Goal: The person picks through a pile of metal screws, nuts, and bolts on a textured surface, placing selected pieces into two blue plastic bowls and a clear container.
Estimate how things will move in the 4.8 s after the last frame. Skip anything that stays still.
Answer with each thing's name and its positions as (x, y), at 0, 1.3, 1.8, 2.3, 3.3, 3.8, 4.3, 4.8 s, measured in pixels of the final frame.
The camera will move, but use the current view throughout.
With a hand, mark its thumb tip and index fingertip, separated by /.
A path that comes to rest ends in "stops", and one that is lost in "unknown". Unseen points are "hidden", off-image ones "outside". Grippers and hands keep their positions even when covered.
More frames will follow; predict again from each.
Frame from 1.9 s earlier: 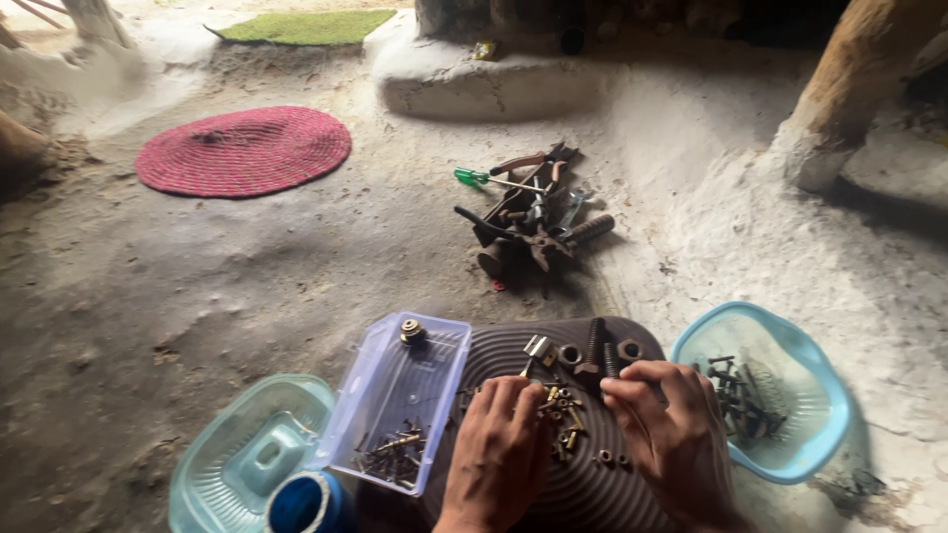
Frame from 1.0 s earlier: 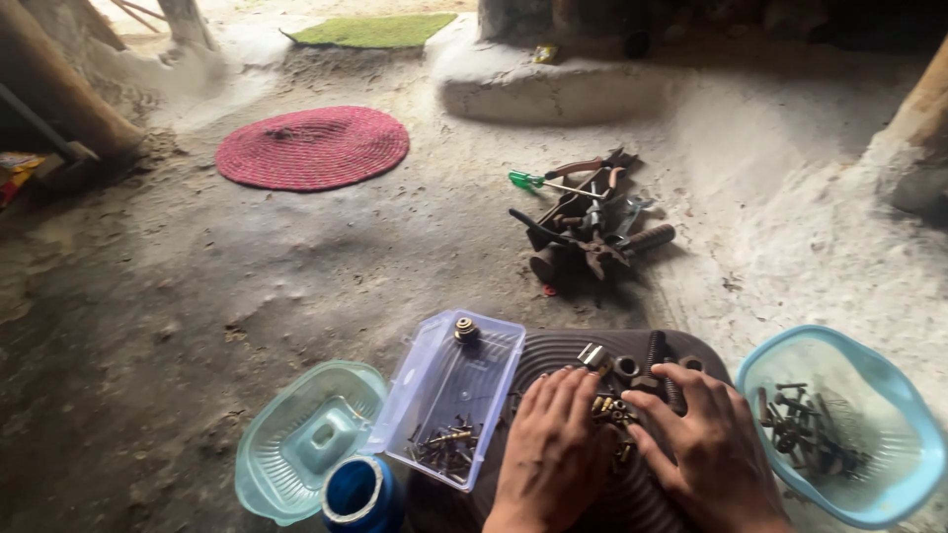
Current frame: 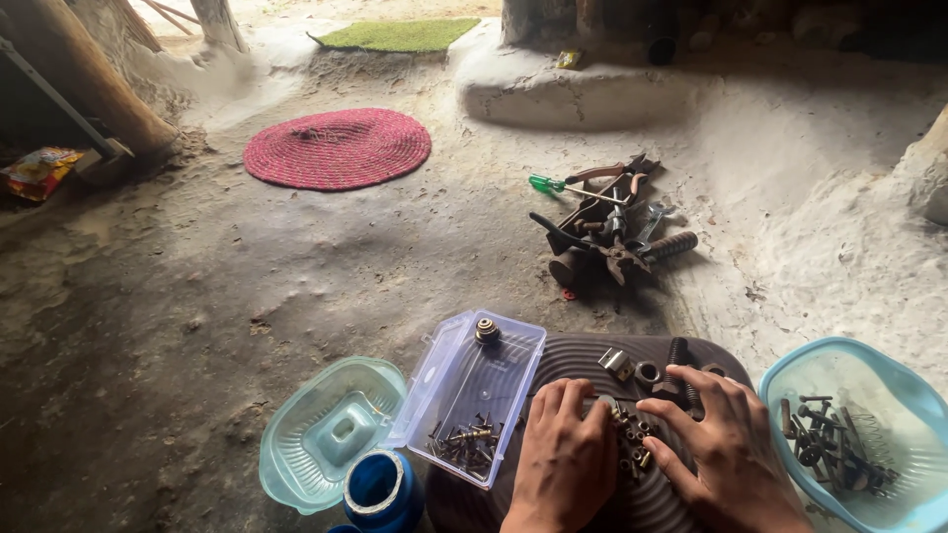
left hand: (606, 426)/(600, 408) (616, 412)/(616, 390) (572, 378)/(579, 378) (583, 401)/(579, 406) (588, 401)/(573, 402) (591, 403)/(597, 385) (467, 316)/(470, 324) (465, 315)/(472, 325)
right hand: (650, 443)/(644, 403) (653, 444)/(655, 404) (652, 448)/(653, 409) (652, 447)/(654, 410) (656, 449)/(656, 409) (649, 443)/(654, 406) (655, 437)/(660, 415) (663, 431)/(661, 416)

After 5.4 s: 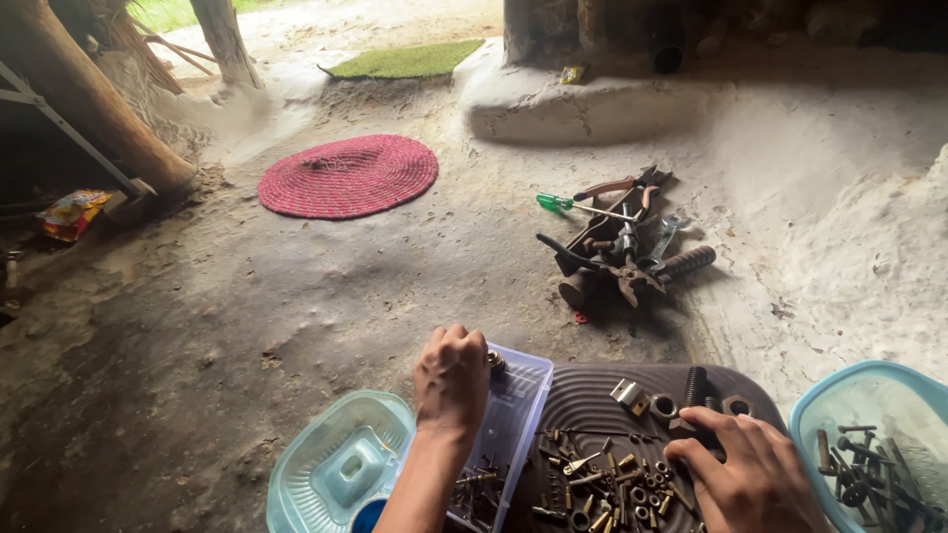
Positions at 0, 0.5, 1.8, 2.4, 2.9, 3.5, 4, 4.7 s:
left hand: (472, 341)/(473, 356) (480, 355)/(483, 355) (554, 475)/(561, 473) (558, 494)/(578, 467) (541, 479)/(549, 446) (533, 464)/(565, 419) (547, 459)/(544, 453) (581, 472)/(587, 461)

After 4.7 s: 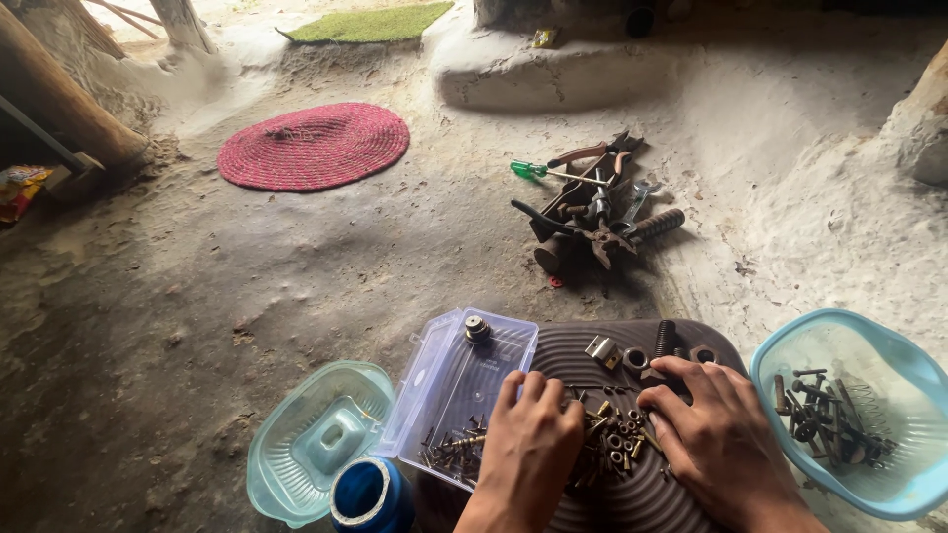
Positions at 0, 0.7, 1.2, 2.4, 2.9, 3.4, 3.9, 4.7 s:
left hand: (561, 422)/(567, 411) (459, 411)/(474, 378) (588, 443)/(587, 438) (534, 447)/(531, 443) (605, 495)/(597, 490) (602, 492)/(598, 473) (602, 471)/(595, 426) (573, 459)/(574, 410)
right hand: (654, 421)/(646, 393) (654, 419)/(650, 394) (651, 421)/(648, 392) (676, 435)/(667, 425) (694, 476)/(691, 462) (678, 464)/(668, 450) (675, 440)/(665, 432) (662, 438)/(644, 409)

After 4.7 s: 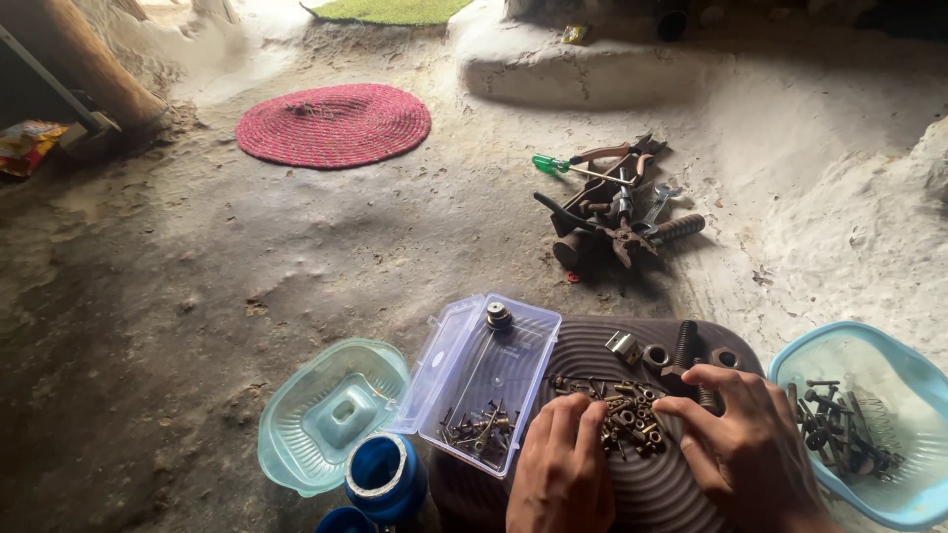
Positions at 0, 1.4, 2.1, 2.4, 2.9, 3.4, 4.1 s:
left hand: (593, 448)/(597, 401) (613, 439)/(601, 381) (555, 426)/(553, 384) (550, 413)/(540, 400) (604, 424)/(593, 377) (593, 412)/(582, 379) (591, 402)/(587, 382)
right hand: (681, 435)/(664, 406) (682, 425)/(675, 401) (684, 423)/(675, 400) (684, 424)/(675, 400) (679, 421)/(673, 399) (682, 423)/(672, 399) (681, 417)/(675, 389)

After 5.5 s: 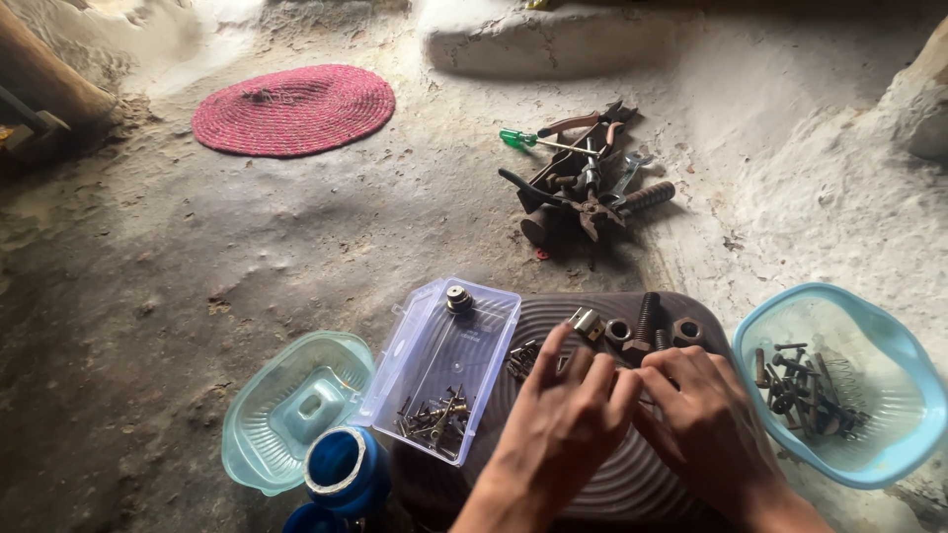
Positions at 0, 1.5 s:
left hand: (613, 398)/(617, 386) (593, 423)/(550, 350)
right hand: (634, 402)/(641, 369) (661, 370)/(664, 370)

